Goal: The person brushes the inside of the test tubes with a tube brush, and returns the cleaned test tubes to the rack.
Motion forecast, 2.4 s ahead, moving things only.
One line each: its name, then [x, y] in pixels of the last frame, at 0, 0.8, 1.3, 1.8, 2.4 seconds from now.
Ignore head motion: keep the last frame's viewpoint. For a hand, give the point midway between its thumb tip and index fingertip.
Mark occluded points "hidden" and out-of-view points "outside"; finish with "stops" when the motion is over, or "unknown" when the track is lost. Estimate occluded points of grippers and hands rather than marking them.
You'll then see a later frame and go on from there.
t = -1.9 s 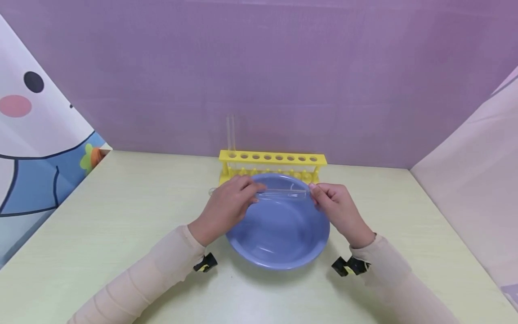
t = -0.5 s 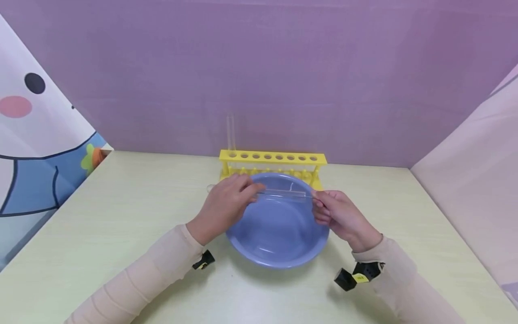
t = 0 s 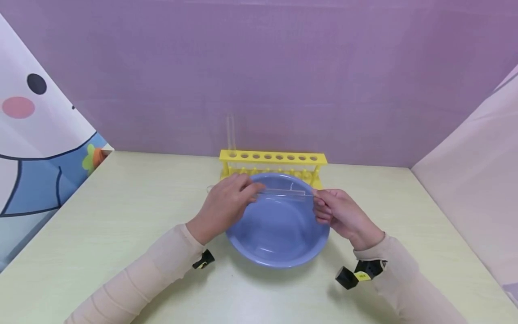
clear glass test tube: [257, 192] [255, 193] [254, 193] [248, 191] [244, 189]
wire-handled tube brush: [274, 193] [275, 194] [277, 194] [283, 192] [290, 190]
left hand: [257, 195] [255, 196] [254, 196] [248, 193] [244, 193]
right hand: [317, 199] [319, 200] [321, 201] [329, 198] [337, 197]

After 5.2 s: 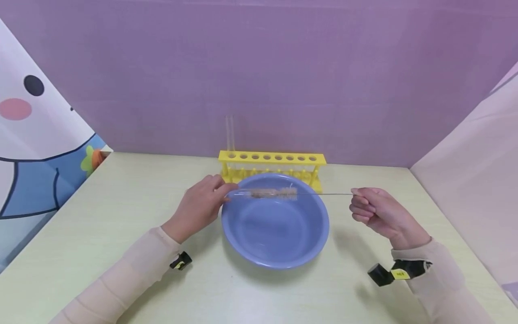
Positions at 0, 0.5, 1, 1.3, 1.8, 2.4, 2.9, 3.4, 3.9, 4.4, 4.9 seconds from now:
clear glass test tube: [229, 193] [226, 192] [225, 192] [223, 192] [223, 192] [212, 189] [216, 190] [219, 191] stops
wire-handled tube brush: [312, 193] [312, 193] [315, 193] [317, 193] [322, 193] [332, 187] [328, 188] stops
left hand: [230, 196] [226, 195] [226, 194] [224, 194] [223, 192] [212, 188] [217, 189] [220, 191] stops
right hand: [360, 199] [360, 198] [363, 198] [366, 198] [373, 197] [381, 196] [377, 196] stops

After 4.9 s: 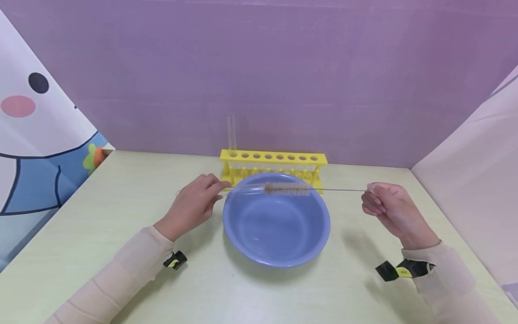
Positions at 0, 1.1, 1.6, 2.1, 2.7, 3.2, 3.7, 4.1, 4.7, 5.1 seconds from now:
clear glass test tube: [222, 191] [221, 191] [219, 192] [219, 192] [223, 193] [225, 194] [226, 195] [229, 196] [231, 194] [233, 193]
wire-handled tube brush: [326, 189] [323, 192] [322, 193] [320, 192] [316, 194] [314, 195] [311, 196] [310, 196] [306, 192] [304, 191]
left hand: [223, 192] [222, 192] [221, 192] [221, 193] [225, 194] [226, 196] [228, 197] [231, 197] [233, 194] [235, 193]
right hand: [375, 196] [372, 202] [364, 202] [360, 200] [356, 202] [354, 201] [351, 198] [350, 195] [347, 192] [343, 190]

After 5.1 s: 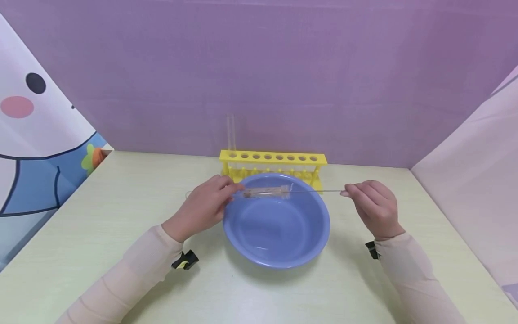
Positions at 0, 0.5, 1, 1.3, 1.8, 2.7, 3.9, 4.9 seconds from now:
clear glass test tube: [232, 193] [233, 192] [239, 192] [240, 191] [242, 192] [245, 195] [248, 196] [252, 197]
wire-handled tube brush: [303, 191] [299, 188] [293, 188] [289, 188] [283, 190] [273, 195] [264, 198] [263, 199]
left hand: [234, 193] [235, 192] [242, 192] [243, 191] [245, 193] [246, 195] [249, 198] [252, 199]
right hand: [342, 190] [336, 186] [332, 186] [329, 185] [322, 188] [309, 196] [301, 200] [299, 207]

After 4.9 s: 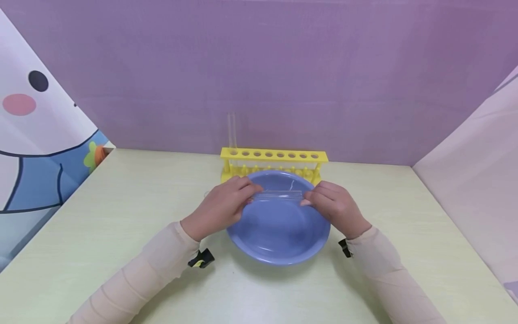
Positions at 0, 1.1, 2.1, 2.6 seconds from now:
wire-handled tube brush: [265, 196] [268, 193] [270, 190] [272, 189]
right hand: [300, 204] [305, 193] [312, 194] [315, 192]

